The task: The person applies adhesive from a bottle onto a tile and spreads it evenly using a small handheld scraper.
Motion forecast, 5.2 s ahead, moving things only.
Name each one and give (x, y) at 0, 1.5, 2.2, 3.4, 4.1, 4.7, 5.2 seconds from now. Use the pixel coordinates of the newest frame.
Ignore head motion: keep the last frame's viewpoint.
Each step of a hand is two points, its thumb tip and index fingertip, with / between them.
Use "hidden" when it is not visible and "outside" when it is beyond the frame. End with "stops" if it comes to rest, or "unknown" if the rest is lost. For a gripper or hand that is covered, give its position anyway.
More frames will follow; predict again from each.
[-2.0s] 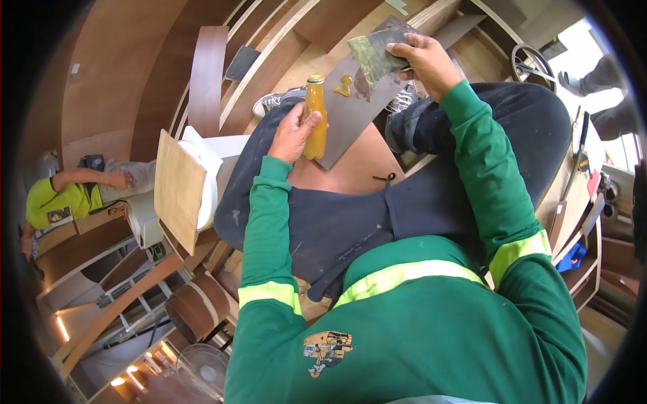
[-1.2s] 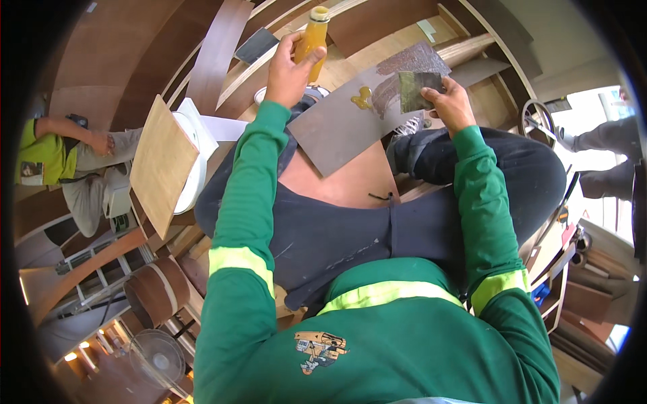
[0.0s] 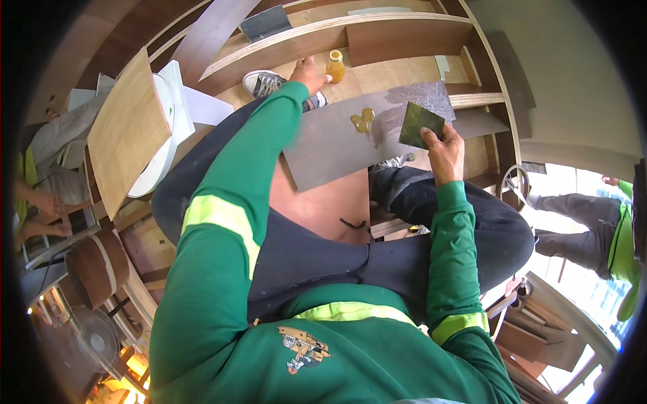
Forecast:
small flat scraper: (421, 126) (428, 109) (374, 130) (378, 122) (445, 100) (420, 106) (397, 109)
thin gray-brown rectangular tile: (368, 134) (381, 144) stops
left hand: (330, 76)/(311, 53) (342, 140)/(335, 121) (345, 137)/(338, 119) (342, 134)/(336, 119) stops
right hand: (424, 130)/(427, 124) (436, 105)/(438, 93) (385, 135)/(386, 133) (395, 122)/(397, 118) (449, 96)/(447, 90) (423, 101)/(424, 95) (400, 102)/(401, 96)

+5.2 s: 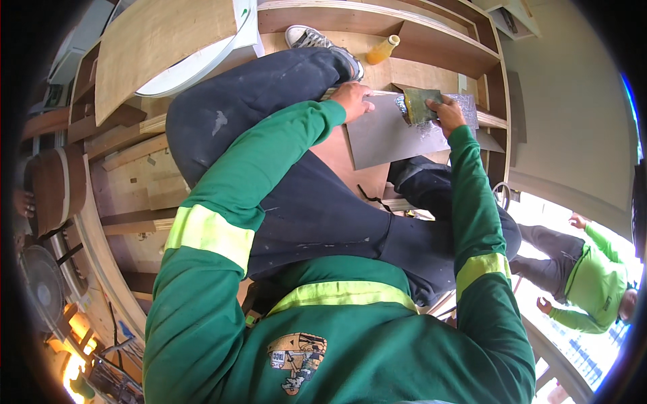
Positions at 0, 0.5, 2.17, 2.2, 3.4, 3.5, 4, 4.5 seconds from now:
small flat scraper: (422, 105) (404, 107) (396, 106) (395, 106) (372, 102) (366, 101) (353, 104) (368, 98)
thin gray-brown rectangular tile: (409, 128) (410, 130) (415, 123) stops
left hand: (374, 108)/(370, 95) (374, 108)/(371, 95) (354, 94)/(357, 93) (355, 94)/(358, 94) (321, 71)/(366, 90) (315, 72)/(364, 91) (320, 70)/(368, 91) (324, 67)/(375, 93)
right hand: (428, 100)/(427, 96) (411, 100)/(410, 95) (405, 100)/(405, 97) (403, 99)/(403, 95) (381, 97)/(382, 90) (373, 98)/(376, 92) (353, 117)/(357, 108) (369, 112)/(368, 101)

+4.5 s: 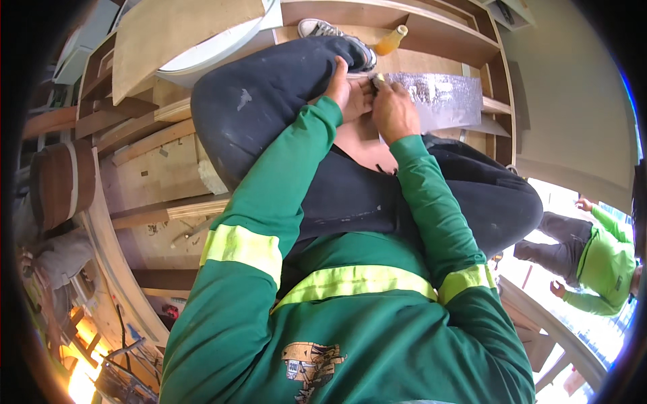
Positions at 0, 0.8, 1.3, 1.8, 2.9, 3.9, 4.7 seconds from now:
small flat scraper: (378, 83) (422, 99) (402, 87) (387, 82) (413, 69) (459, 100) (466, 101)
thin gray-brown rectangular tile: (427, 102) (405, 101) (407, 99) (411, 95) (408, 99) (411, 91) (411, 92)
left hand: (335, 56)/(384, 79) (330, 61)/(360, 73) (330, 67)/(351, 69) (346, 65)/(379, 68) (342, 63)/(377, 65) (338, 58)/(368, 69) (337, 60)/(367, 69)
right hand: (381, 96)/(379, 86) (427, 94)/(430, 97) (406, 82)/(409, 85) (393, 75)/(393, 76) (424, 63)/(422, 66) (466, 96)/(469, 94) (472, 101)/(472, 98)

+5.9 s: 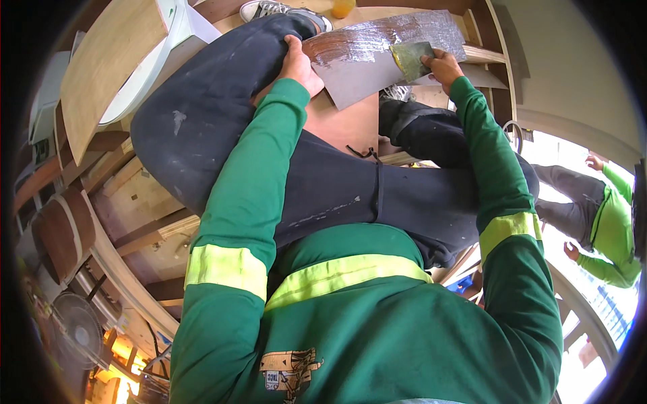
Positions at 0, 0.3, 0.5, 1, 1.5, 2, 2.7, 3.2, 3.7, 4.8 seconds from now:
small flat scraper: (412, 60) (401, 63) (391, 66) (388, 67) (451, 69) (417, 82) (429, 37) (417, 62) (461, 56) (463, 69)
left hand: (288, 35)/(319, 37) (288, 35)/(315, 36) (287, 34)/(316, 35) (288, 37)/(323, 36) (291, 37)/(321, 38) (290, 42)/(323, 37) (280, 42)/(316, 36) (284, 40)/(319, 37) (286, 40)/(321, 38) (276, 33)/(299, 45)
right hand: (421, 55)/(422, 54) (410, 58)/(410, 57) (401, 61)/(401, 59) (406, 64)/(407, 59) (459, 67)/(462, 63) (432, 100)/(424, 85) (439, 32)/(440, 21) (426, 56)/(424, 45) (472, 59)/(476, 53) (472, 68)/(471, 69)

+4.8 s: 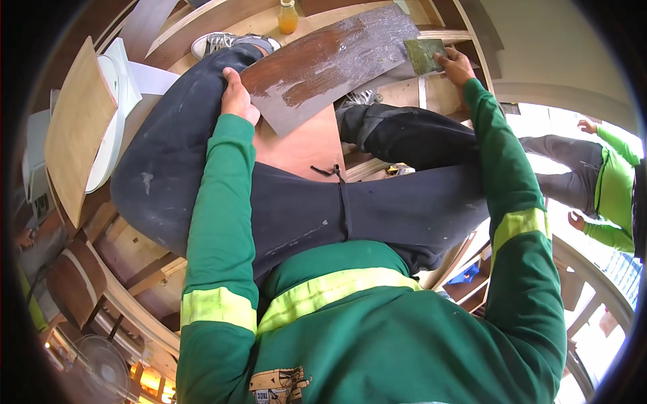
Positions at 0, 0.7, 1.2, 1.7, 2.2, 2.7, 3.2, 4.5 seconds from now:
small flat scraper: (425, 56) (378, 72) (412, 59) (401, 66) (434, 70) (391, 46) (390, 53) (412, 56)
thin gray-brown rectangular tile: (329, 66) (329, 63) (330, 63) (329, 63) (328, 63) (321, 51) (319, 53) (327, 63)
right hand: (434, 53)/(433, 54) (390, 68)/(393, 62) (426, 71)/(427, 63) (417, 88)/(408, 77) (440, 73)/(442, 68) (400, 49)/(397, 51) (396, 55)/(396, 57) (416, 53)/(421, 57)

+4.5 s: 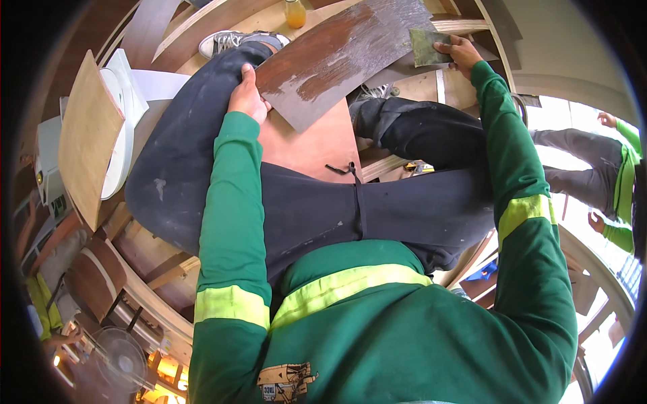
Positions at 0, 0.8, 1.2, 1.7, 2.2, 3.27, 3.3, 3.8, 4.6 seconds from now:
small flat scraper: (430, 47) (398, 67) (385, 75) (379, 70) (365, 83) (351, 96) (351, 97) (400, 80) (473, 36)
thin gray-brown rectangular tile: (342, 57) (344, 57) (344, 56) (344, 54) (344, 49) (343, 50) (343, 50) (348, 56) (350, 67)
left hand: (244, 64)/(265, 71) (247, 59)/(265, 69) (246, 59)/(265, 68) (247, 58)/(268, 66) (249, 58)/(266, 68) (251, 61)/(269, 73) (251, 61)/(269, 74) (257, 68)/(273, 75) (292, 41)/(260, 27)
right hand: (434, 44)/(439, 48) (403, 62)/(408, 62) (388, 68)/(393, 67) (387, 72)/(392, 62) (387, 107)/(365, 88) (360, 101)/(369, 104) (358, 103)/(367, 107) (412, 81)/(414, 81) (490, 53)/(488, 47)

